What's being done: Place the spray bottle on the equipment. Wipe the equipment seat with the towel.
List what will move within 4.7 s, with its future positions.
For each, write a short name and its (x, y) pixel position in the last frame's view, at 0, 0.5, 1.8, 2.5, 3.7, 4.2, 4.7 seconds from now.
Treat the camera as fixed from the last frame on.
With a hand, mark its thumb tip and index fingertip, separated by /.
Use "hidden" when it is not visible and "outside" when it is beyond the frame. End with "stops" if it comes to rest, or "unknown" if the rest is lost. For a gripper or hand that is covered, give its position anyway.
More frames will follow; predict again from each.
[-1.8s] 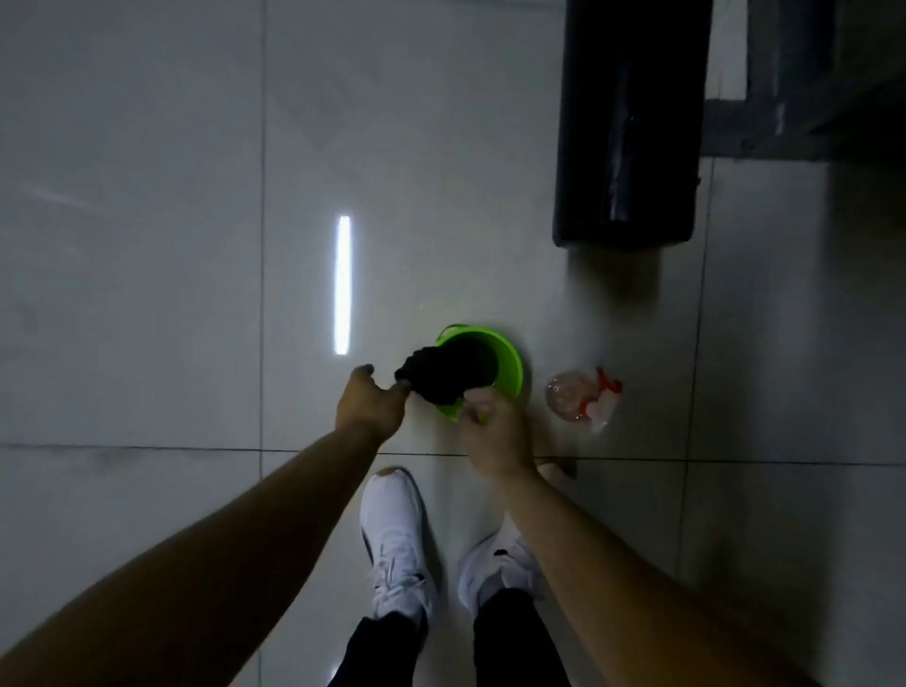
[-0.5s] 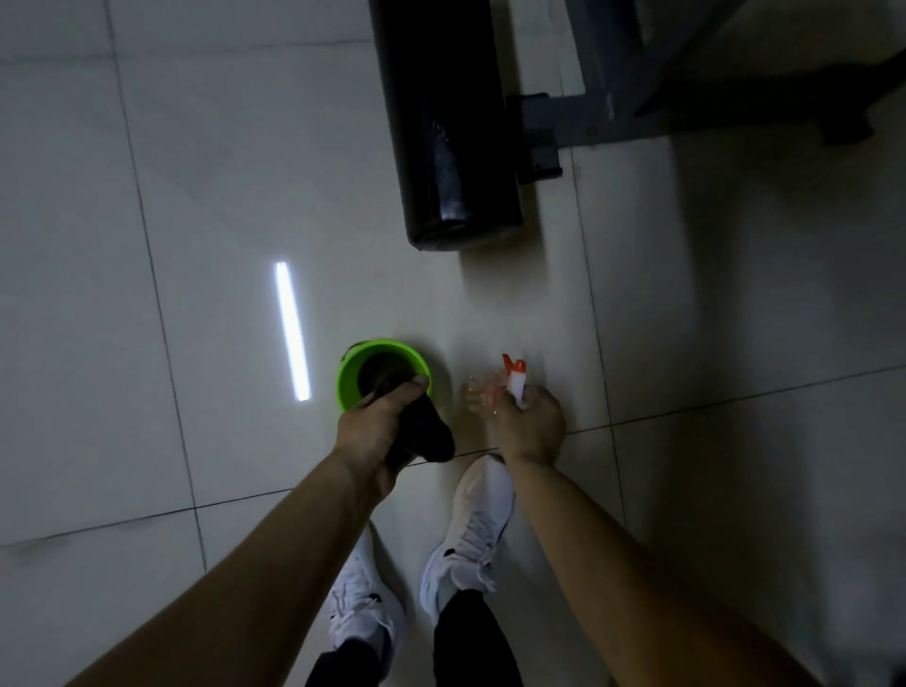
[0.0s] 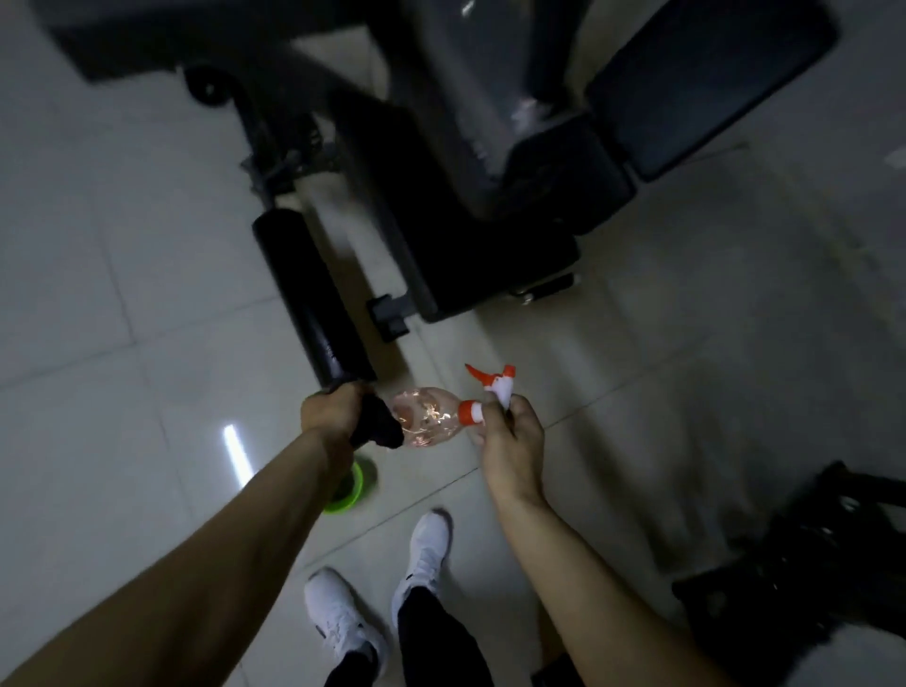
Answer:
dark towel: (375, 422) (689, 275) (688, 63) (637, 176) outside outside outside
clear pink spray bottle with white and red trigger: (442, 414) (835, 244) (762, 101) (676, 222) outside outside hidden
left hand: (371, 399)/(371, 403) (718, 240)/(703, 251) (689, 29)/(672, 45) (630, 150)/(618, 160) outside outside outside
right hand: (489, 393)/(482, 396) (858, 225)/(859, 225) (786, 38)/(789, 36) (668, 168)/(669, 176) outside outside outside

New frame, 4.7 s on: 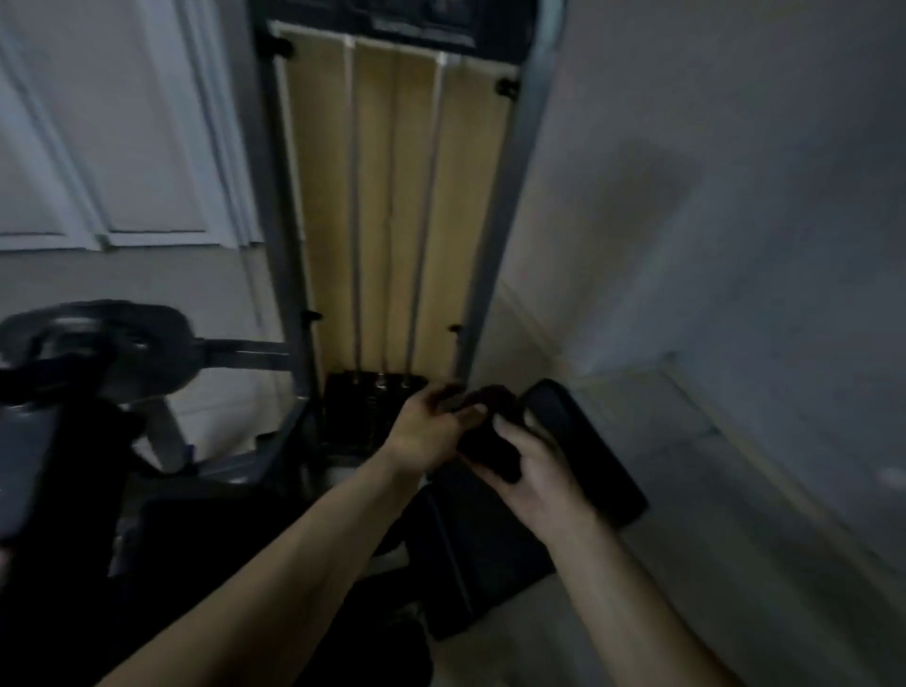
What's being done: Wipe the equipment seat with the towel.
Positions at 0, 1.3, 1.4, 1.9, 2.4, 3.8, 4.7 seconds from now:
dark towel: (488, 431) (563, 415) (558, 419) (556, 454) (522, 425) (490, 410) (486, 478)
left hand: (479, 410)/(473, 401) (517, 451)/(510, 428) (513, 457)/(496, 426) (515, 464)/(495, 430) (495, 478)/(483, 440) (496, 500)/(467, 460) (494, 504)/(448, 485)
right hand: (489, 421)/(486, 408) (579, 438)/(555, 424) (581, 439)/(556, 432) (585, 476)/(557, 465) (539, 459)/(519, 441) (511, 414)/(490, 405) (507, 488)/(481, 487)

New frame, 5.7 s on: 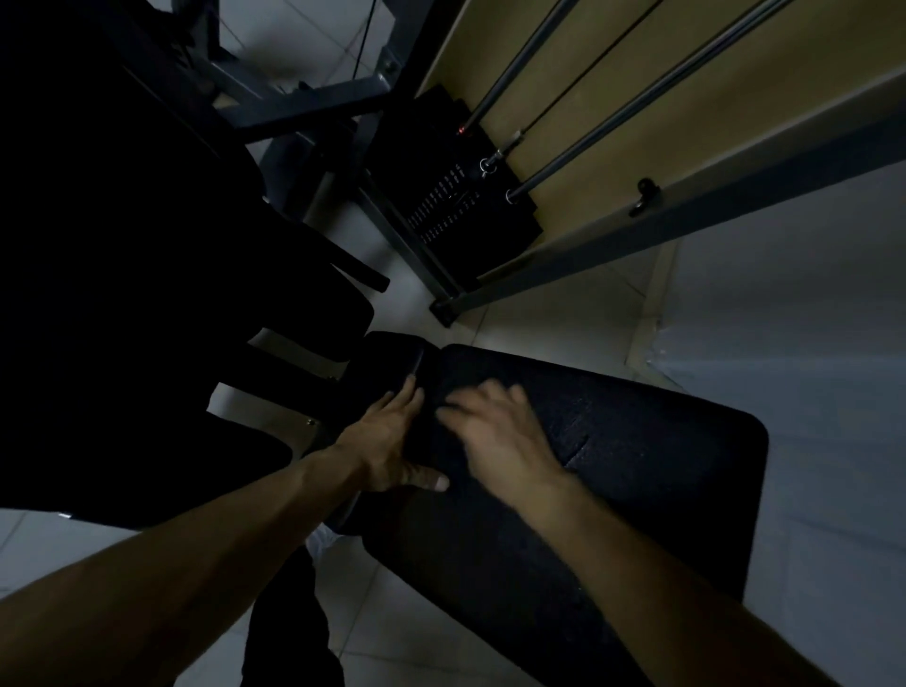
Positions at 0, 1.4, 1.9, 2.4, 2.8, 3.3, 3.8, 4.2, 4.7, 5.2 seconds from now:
dark towel: (450, 425) (389, 456) (388, 475) (478, 424) (549, 392) (582, 411) (616, 426) (576, 546) (633, 604) (660, 653)
left hand: (454, 484)/(421, 382) (402, 497)/(384, 413) (404, 538)/(378, 420) (409, 508)/(397, 446) (428, 513)/(411, 452) (482, 514)/(465, 449) (497, 527)/(471, 453) (496, 526)/(469, 454) (557, 580)/(516, 487) outside/(549, 529)
right hand: (472, 450)/(449, 414) (403, 484)/(386, 462) (410, 481)/(390, 455) (474, 435)/(445, 407) (552, 405)/(520, 367) (582, 427)/(553, 394) (632, 449)/(597, 416) (592, 612)/(548, 581) (648, 672)/(598, 634) outside/(637, 680)

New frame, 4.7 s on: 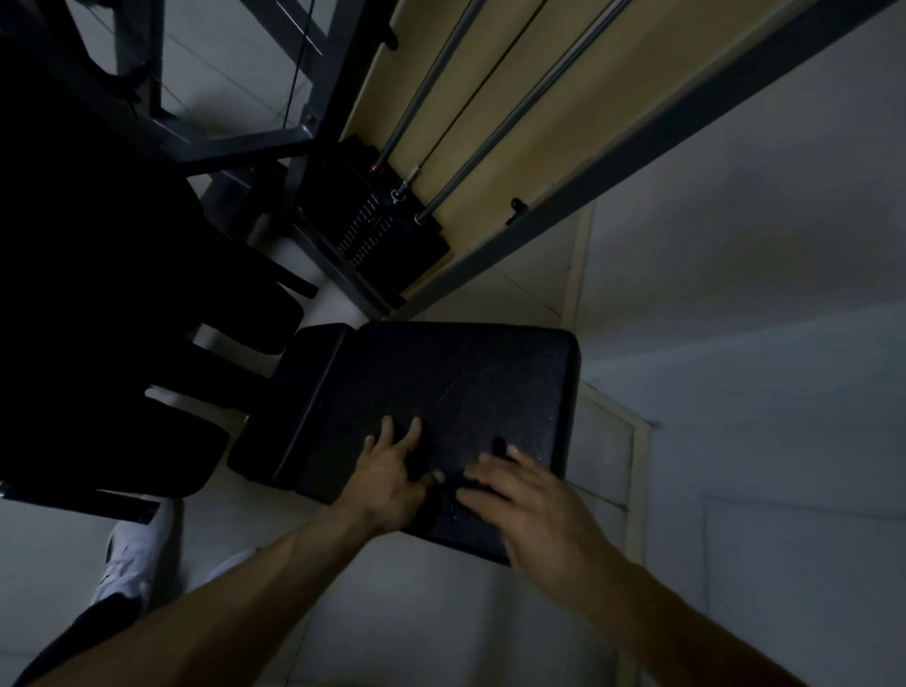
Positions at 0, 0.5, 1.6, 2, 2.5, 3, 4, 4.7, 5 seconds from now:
dark towel: (491, 465) (511, 493) (423, 533) (447, 450) hidden hidden hidden (297, 470) (339, 357)
left hand: (444, 469)/(414, 413) (474, 546)/(437, 433) (400, 521)/(379, 440) (397, 519)/(380, 446) (392, 521)/(378, 448) (322, 485)/(333, 435) (296, 470)/(313, 429) (284, 466)/(291, 431) (273, 466)/(290, 428)
right hand: (504, 511)/(467, 488) (521, 539)/(492, 510) (456, 574)/(420, 541) (460, 479)/(432, 443) (441, 440)/(417, 404) (419, 434)/(400, 401) (390, 411)/(372, 377) (322, 476)/(301, 461) (354, 386)/(330, 367)

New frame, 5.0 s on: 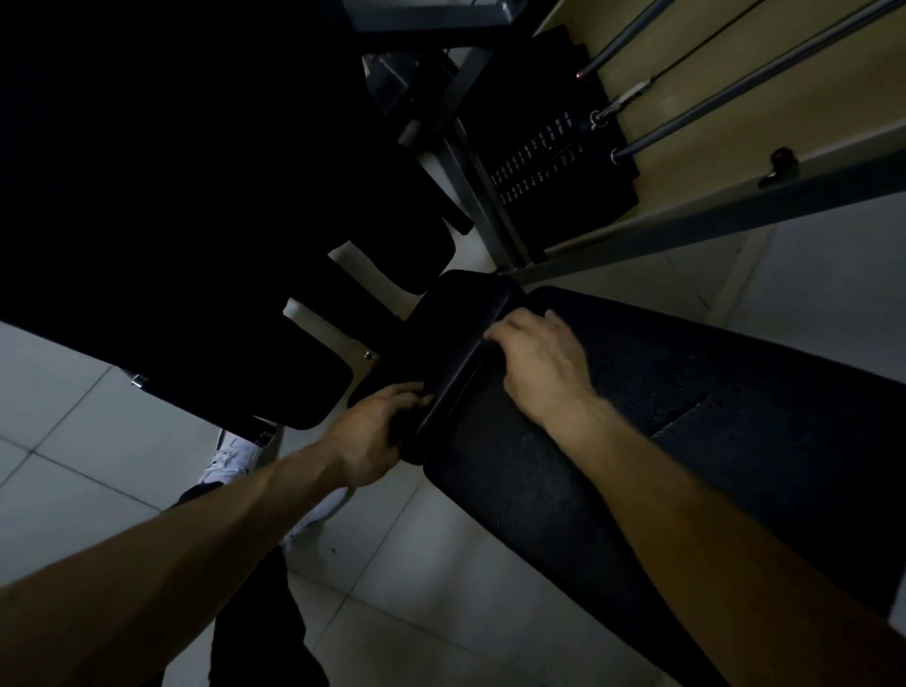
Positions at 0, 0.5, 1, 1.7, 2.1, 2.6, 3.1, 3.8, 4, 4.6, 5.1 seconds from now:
dark towel: (507, 323) (477, 383) (514, 500) outside (465, 576) (452, 512) (491, 570) (615, 673) outside outside outside
left hand: (405, 434)/(428, 393) (381, 438)/(421, 398) (385, 462)/(416, 410) (451, 515)/(490, 505) (488, 532)/(484, 516) (630, 612)/(546, 487) (737, 616)/(607, 480) (735, 631)/(610, 531) (859, 676)/(716, 509) (828, 559)/(790, 443) (896, 450)/(877, 370)
right hand: (518, 366)/(492, 333) (502, 406)/(468, 381) (546, 534)/(502, 524) outside/(611, 639) (464, 590)/(458, 561) (440, 509)/(444, 498) (491, 547)/(501, 546) (621, 650)/(649, 647) outside outside (905, 649)/outside

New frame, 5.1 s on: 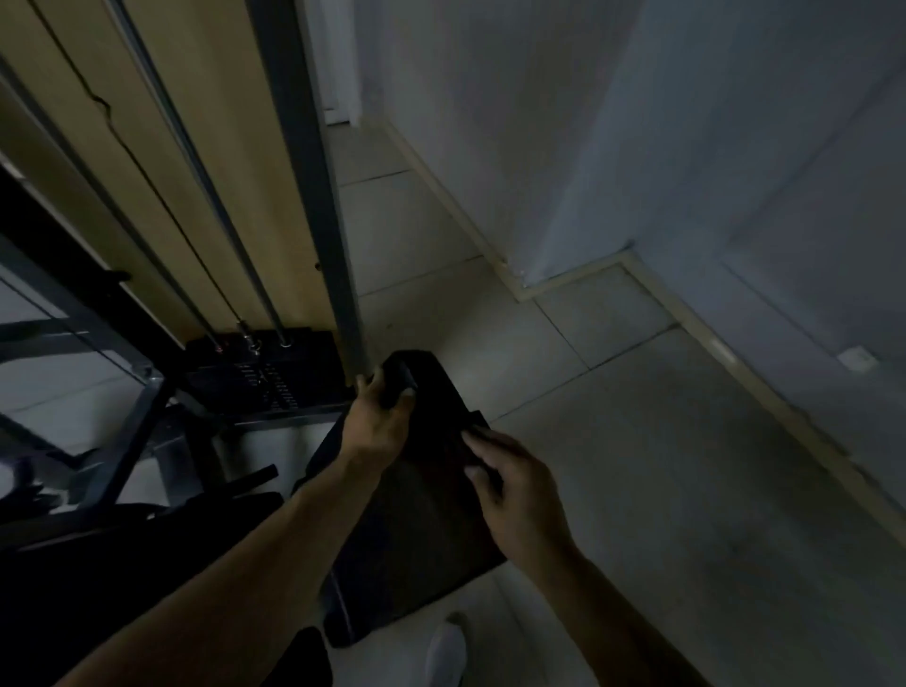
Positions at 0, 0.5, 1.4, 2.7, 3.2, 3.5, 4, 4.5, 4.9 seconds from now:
dark towel: (478, 442) (414, 360) (363, 379) (324, 447) (313, 461) (301, 476) (290, 485) (297, 548) (292, 550)
left hand: (410, 389)/(382, 364) (411, 389)/(381, 361) (392, 441)/(342, 424) (330, 468)/(302, 477) (325, 478)/(300, 477) (305, 516)/(294, 522) (309, 518)/(296, 522) (320, 570)/(301, 561) (320, 572)/(301, 573)
right hand: (472, 465)/(464, 425) (418, 370)/(407, 343) (363, 374)/(357, 384) (310, 455)/(311, 459) (302, 468)/(303, 470) (298, 483)/(297, 484) (293, 491)/(286, 498) (298, 545)/(292, 547) (296, 539)/(281, 536)

